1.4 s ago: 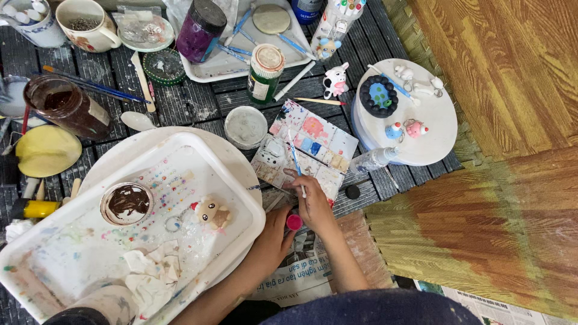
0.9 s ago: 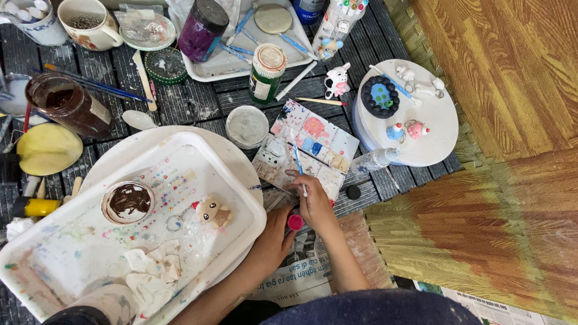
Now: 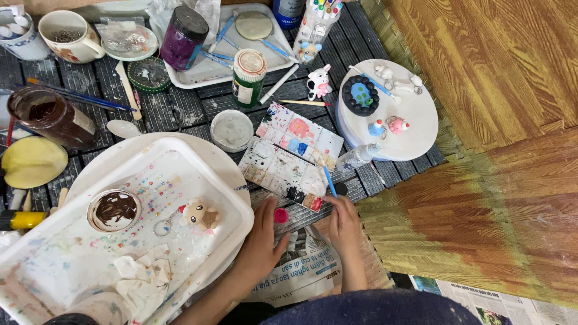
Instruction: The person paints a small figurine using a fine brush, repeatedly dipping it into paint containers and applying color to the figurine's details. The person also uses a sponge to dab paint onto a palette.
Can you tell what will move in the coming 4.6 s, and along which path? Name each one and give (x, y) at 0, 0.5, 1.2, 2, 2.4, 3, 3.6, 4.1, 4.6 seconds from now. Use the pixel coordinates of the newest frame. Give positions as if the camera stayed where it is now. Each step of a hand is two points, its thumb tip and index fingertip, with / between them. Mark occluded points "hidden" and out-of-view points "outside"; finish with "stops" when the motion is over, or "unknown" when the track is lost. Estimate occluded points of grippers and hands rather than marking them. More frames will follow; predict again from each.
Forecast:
fine blue-handled paintbrush: (330, 181) (310, 167) stops
small white stick tool with clear plastic: (262, 198) (269, 206) (297, 164) (291, 166) (288, 159) (280, 159) (279, 162) (271, 163) (257, 163)
large paint-stained white tray: (125, 235) (112, 239) (121, 235) (141, 232) stops
left hand: (287, 235)/(273, 199) (270, 258)/(249, 218) (280, 230)/(258, 197) (282, 222)/(267, 189) stops
right hand: (335, 208)/(326, 200) (287, 206)/(283, 199) (308, 156)/(302, 156) (286, 169)/(288, 164) (285, 162)/(286, 159) (278, 165)/(279, 160) (278, 166)/(279, 162) (269, 171)/(270, 167) (261, 174)/(263, 163)

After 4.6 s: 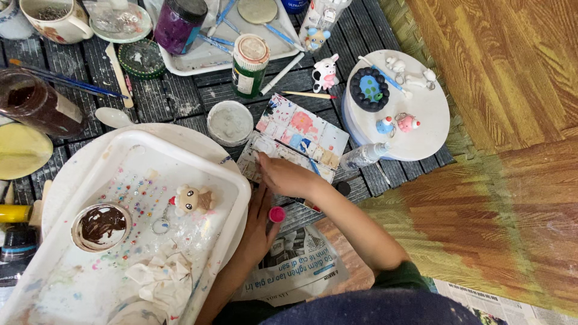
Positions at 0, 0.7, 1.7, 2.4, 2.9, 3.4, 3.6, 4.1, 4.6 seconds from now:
small white stick tool with clear plastic: (257, 161) (260, 159) (251, 158) (272, 158) (261, 162) (266, 160) (267, 158) (317, 159) (399, 188)
right hand: (261, 173)/(263, 161) (265, 166)/(263, 161) (265, 174)/(261, 159) (270, 172)/(270, 166) (262, 171)/(261, 171) (263, 165)/(265, 169) (264, 162)/(265, 167) (311, 162)/(306, 165) (395, 187)/(390, 184)

